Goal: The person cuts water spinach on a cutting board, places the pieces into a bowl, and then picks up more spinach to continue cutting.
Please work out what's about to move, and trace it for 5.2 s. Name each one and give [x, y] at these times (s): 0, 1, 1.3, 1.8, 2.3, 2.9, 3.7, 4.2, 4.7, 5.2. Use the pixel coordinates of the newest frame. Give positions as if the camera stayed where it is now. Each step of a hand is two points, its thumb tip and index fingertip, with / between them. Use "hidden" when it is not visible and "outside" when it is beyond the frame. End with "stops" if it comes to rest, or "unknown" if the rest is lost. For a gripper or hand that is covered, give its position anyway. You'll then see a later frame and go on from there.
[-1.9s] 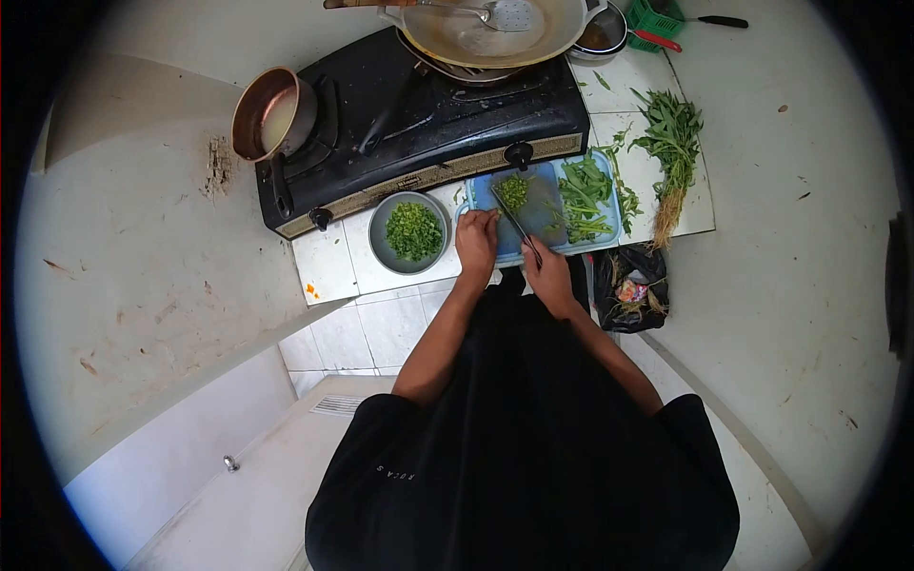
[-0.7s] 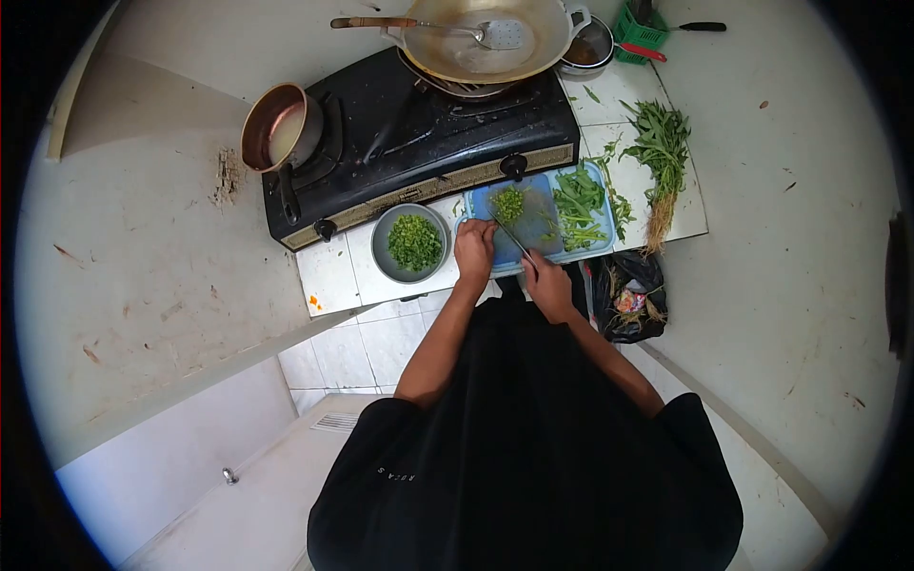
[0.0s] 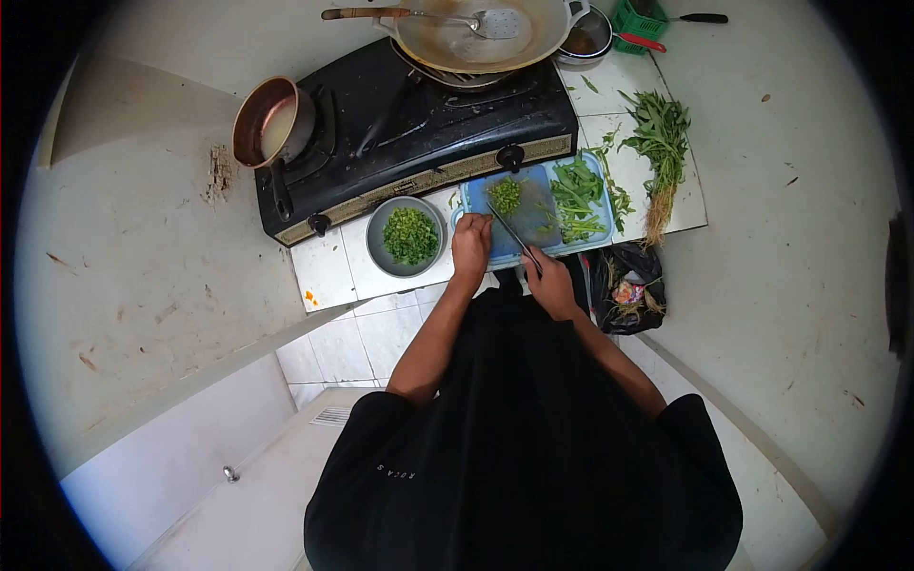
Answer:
kitchen knife: [513, 234] [508, 224] [507, 233] [504, 221] [505, 233] [508, 221] [506, 237] [499, 221] [502, 235] [493, 226]
right hand: [526, 254]/[528, 246] [522, 248]/[523, 243] [520, 253]/[521, 249] [514, 236]/[515, 230] [519, 252]/[520, 247] [516, 239]/[520, 231] [518, 254]/[520, 250] [510, 241]/[513, 235] [517, 253]/[518, 248] [506, 243]/[511, 239]

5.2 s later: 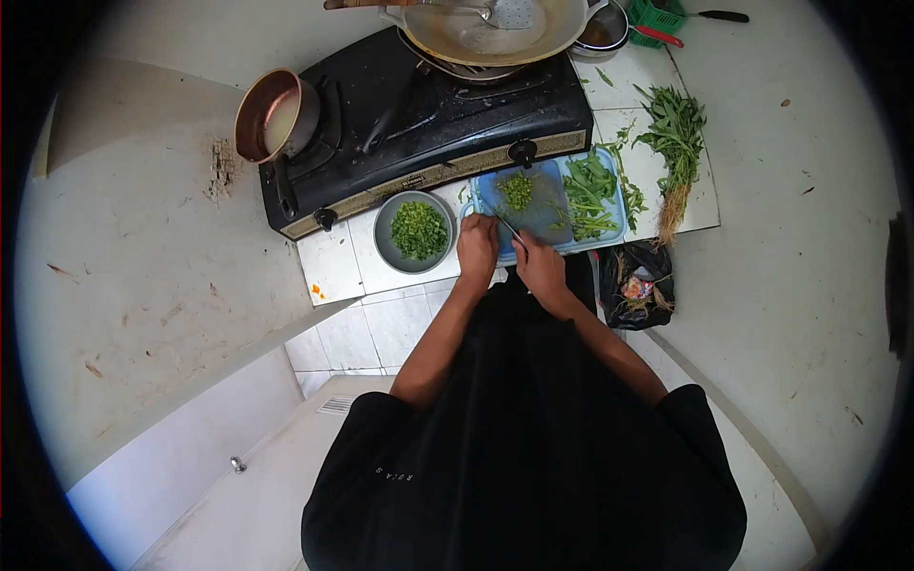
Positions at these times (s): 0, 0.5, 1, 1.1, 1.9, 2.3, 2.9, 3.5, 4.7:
kitchen knife: [504, 223] [511, 233] [507, 228] [509, 227] [515, 235] [512, 235] [518, 236] [549, 211] [639, 205]
left hand: [492, 220]/[493, 218] [492, 220]/[491, 217] [492, 221]/[490, 217] [491, 220]/[490, 218] [491, 222]/[490, 219] [492, 222]/[489, 220] [484, 214]/[484, 208] [512, 215]/[512, 209] [590, 203]/[592, 198]
right hand: [517, 240]/[522, 235] [525, 253]/[525, 246] [518, 244]/[522, 238] [519, 243]/[522, 235] [527, 255]/[527, 249] [526, 255]/[529, 248] [534, 252]/[537, 242] [560, 236]/[562, 226] [644, 232]/[643, 225]

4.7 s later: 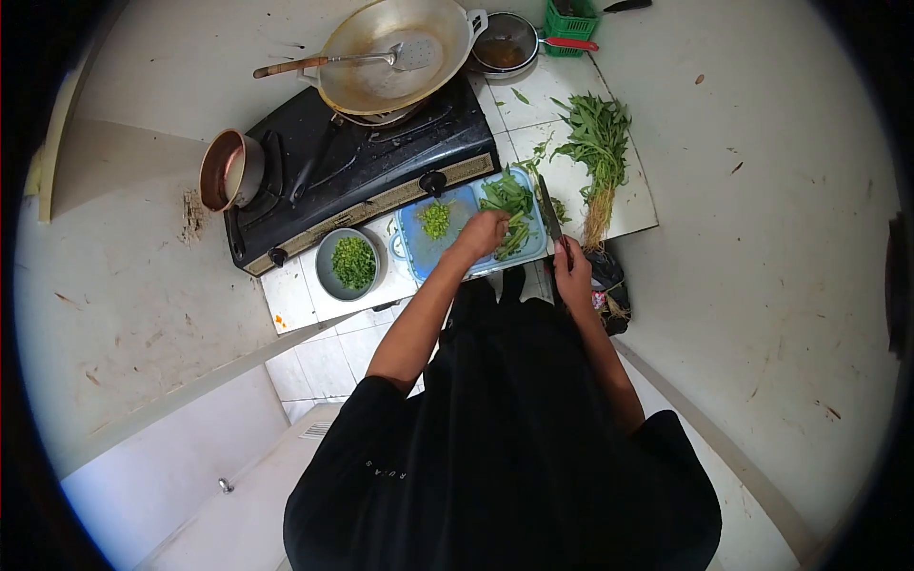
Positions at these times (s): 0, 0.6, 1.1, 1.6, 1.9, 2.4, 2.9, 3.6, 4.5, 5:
kitchen knife: [551, 217] [553, 217] [552, 224] [544, 227] [520, 221] [519, 222] [528, 224] [537, 220] [471, 254] [464, 228]
handful of water spinach stems: [511, 231] [513, 233] [495, 208] [448, 227] [447, 250] [450, 252] [450, 256] [446, 262] [409, 219] [417, 245]
left hand: [504, 222]/[507, 217] [502, 236]/[501, 229] [494, 211]/[501, 212] [448, 224]/[458, 219] [448, 249]/[452, 252] [448, 260]/[442, 256] [446, 263]/[461, 260] [448, 262]/[449, 261] [408, 225]/[413, 214] [424, 241]/[422, 236]
right hand: [556, 243]/[559, 236] [558, 241]/[558, 236] [559, 248]/[557, 243] [547, 251]/[548, 245] [528, 246]/[529, 242] [525, 246]/[526, 239] [529, 248]/[530, 245] [536, 245]/[537, 239] [490, 262]/[492, 256] [478, 238]/[480, 234]

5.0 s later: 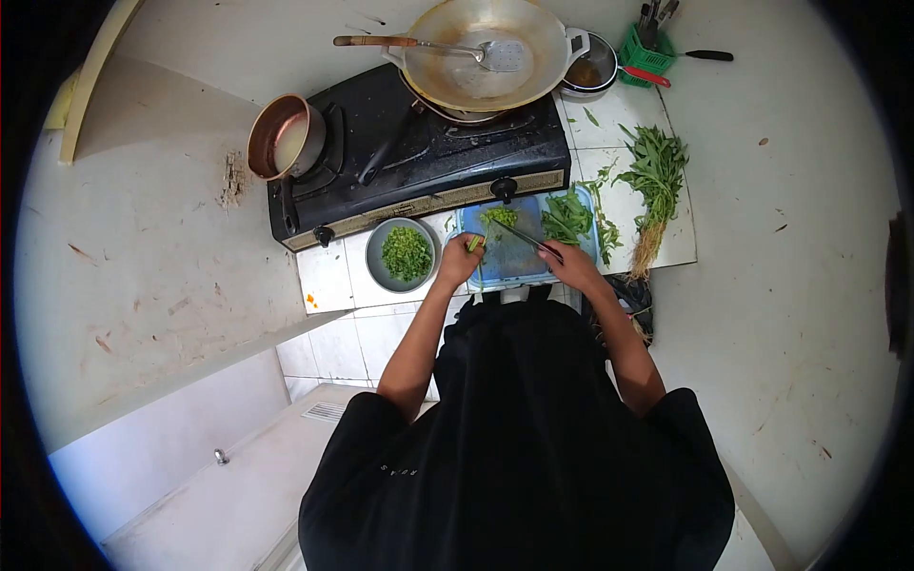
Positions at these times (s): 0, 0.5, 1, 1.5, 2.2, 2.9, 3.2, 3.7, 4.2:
kitchen knife: [527, 238] [531, 248] [527, 253] [529, 254] [518, 266] [527, 254] [528, 255] [527, 260] [514, 270]
handful of water spinach stems: [476, 247] [486, 247] [489, 246] stops
right hand: [540, 250]/[541, 246] [545, 265]/[547, 259] [541, 269]/[543, 265] [540, 272]/[544, 265] [526, 275]/[525, 275] [538, 275]/[539, 271] [540, 278]/[543, 275] [533, 281]/[538, 277] [518, 290]/[524, 283]

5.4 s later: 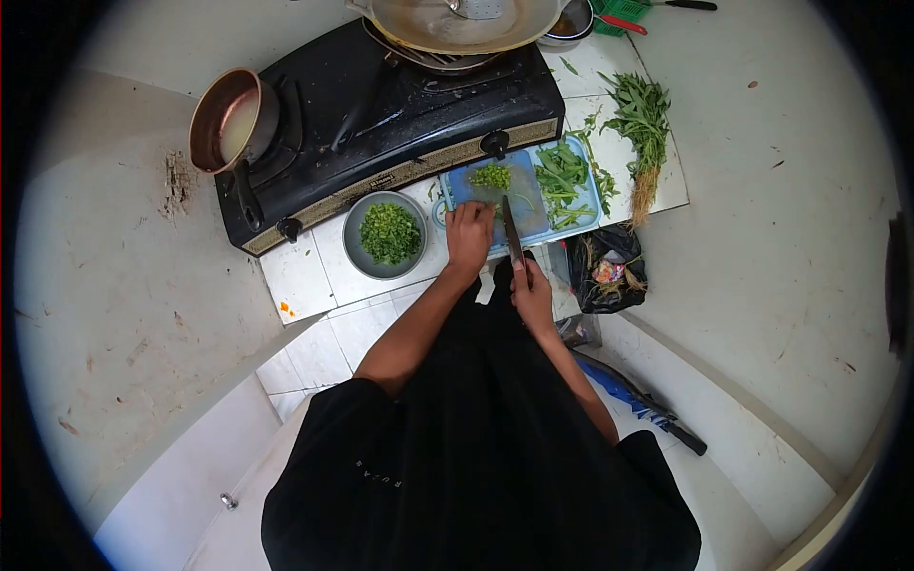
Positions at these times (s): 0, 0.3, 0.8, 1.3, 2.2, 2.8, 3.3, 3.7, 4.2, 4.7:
right hand: [517, 259]/[511, 262] [517, 260]/[519, 254] [519, 257]/[523, 250] [519, 248]/[523, 242] [516, 244]/[519, 236] [521, 274]/[524, 269] [521, 268]/[523, 264] [522, 266]/[524, 260] [520, 263]/[523, 257] [517, 245]/[521, 241]

